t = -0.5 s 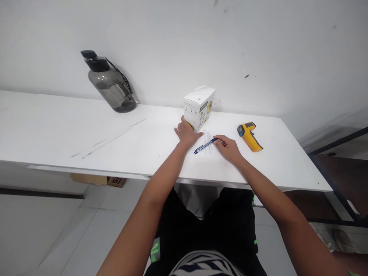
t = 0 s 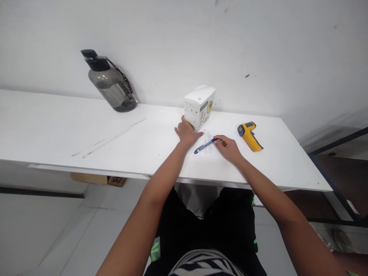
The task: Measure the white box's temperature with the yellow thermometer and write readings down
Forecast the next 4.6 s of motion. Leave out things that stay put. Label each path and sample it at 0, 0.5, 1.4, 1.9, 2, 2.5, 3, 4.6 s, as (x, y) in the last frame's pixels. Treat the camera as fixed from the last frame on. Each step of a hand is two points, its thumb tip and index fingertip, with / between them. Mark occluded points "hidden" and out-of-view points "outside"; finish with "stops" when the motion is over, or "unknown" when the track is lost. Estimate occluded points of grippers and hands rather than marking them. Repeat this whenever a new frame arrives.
right hand: (215, 142)/(213, 139) (214, 142)/(212, 140) (214, 142)/(212, 140) (212, 144)/(210, 143) (212, 144)/(210, 143) (215, 142)/(212, 141) (215, 143)/(215, 142) (244, 135)/(252, 131)

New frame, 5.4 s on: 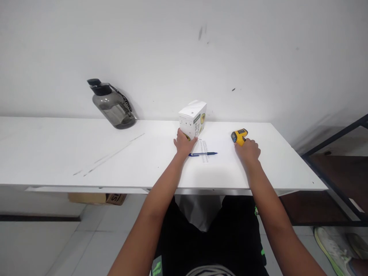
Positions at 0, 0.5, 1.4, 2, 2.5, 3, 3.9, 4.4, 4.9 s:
yellow infrared thermometer: (240, 138) (240, 138) (232, 135) (226, 133) (225, 135) (226, 135) (228, 133) (229, 132) (231, 131)
white box with avocado print: (193, 120) (193, 119) (193, 119) (199, 116) (205, 116) (207, 118) (204, 119) (198, 119) (198, 120)
left hand: (196, 138)/(183, 127) (196, 138)/(183, 127) (198, 137)/(185, 129) (203, 136)/(190, 126) (206, 137)/(194, 125) (208, 139)/(197, 126) (205, 138)/(194, 128) (199, 137)/(188, 129) (199, 138)/(188, 129)

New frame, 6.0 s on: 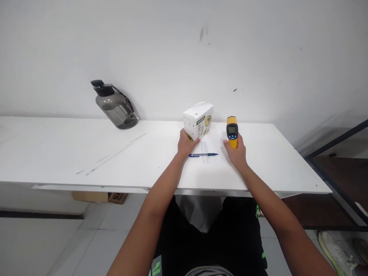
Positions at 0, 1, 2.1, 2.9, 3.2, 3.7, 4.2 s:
blue pen: (204, 155) (204, 155) (201, 154) (223, 156) (222, 150) stops
yellow infrared thermometer: (232, 132) (236, 135) (241, 141) stops
right hand: (225, 141)/(232, 132) (234, 140)/(240, 137) (209, 155)/(208, 151) (210, 155)/(208, 152) (212, 155)/(212, 157) stops

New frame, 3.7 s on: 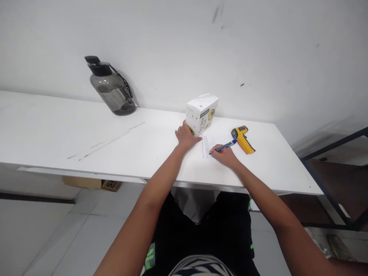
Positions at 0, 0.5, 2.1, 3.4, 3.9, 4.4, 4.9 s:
blue pen: (224, 146) (224, 146) (224, 146) (224, 146) (225, 145) (224, 151) (210, 144)
right hand: (211, 151)/(211, 152) (212, 151)/(211, 153) (212, 151)/(212, 152) (212, 151)/(212, 153) (213, 149)/(213, 152) (216, 145)/(214, 140) (219, 144)/(219, 135)

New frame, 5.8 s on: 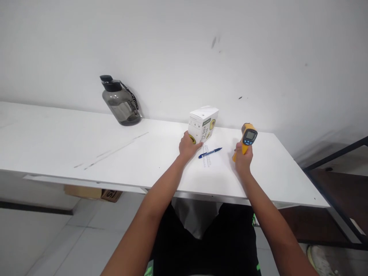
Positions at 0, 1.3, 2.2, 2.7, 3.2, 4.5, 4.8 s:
yellow infrared thermometer: (247, 139) (229, 143) (230, 143) (231, 141) (233, 140) (231, 140) (234, 139)
white box with avocado print: (203, 125) (214, 127) (215, 127) (211, 125) (203, 124) (205, 125) (207, 126)
left hand: (202, 143)/(191, 133) (210, 146)/(201, 133) (210, 146)/(201, 133) (208, 143)/(198, 132) (202, 140)/(192, 132) (204, 142)/(193, 131) (205, 143)/(194, 132)
right hand: (238, 142)/(241, 140) (220, 154)/(224, 152) (221, 153)/(222, 148) (221, 152)/(226, 147) (224, 147)/(230, 142) (224, 146)/(231, 141) (229, 144)/(237, 142)

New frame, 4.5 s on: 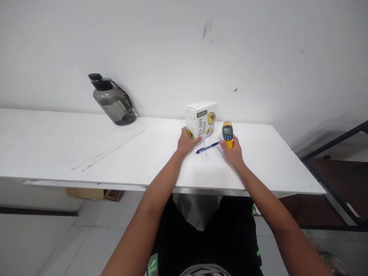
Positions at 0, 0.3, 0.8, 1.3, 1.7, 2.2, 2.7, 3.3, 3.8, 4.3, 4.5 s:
blue pen: (208, 147) (208, 147) (208, 147) (208, 147) (206, 149) (215, 153) (222, 152) stops
yellow infrared thermometer: (228, 134) (231, 132) (232, 137) (232, 138) (235, 142) stops
right hand: (221, 141)/(228, 135) (226, 138)/(235, 135) (229, 142)/(235, 140) (229, 141)/(232, 138) (215, 149)/(210, 143) (212, 151)/(216, 152) (209, 151)/(212, 159) stops

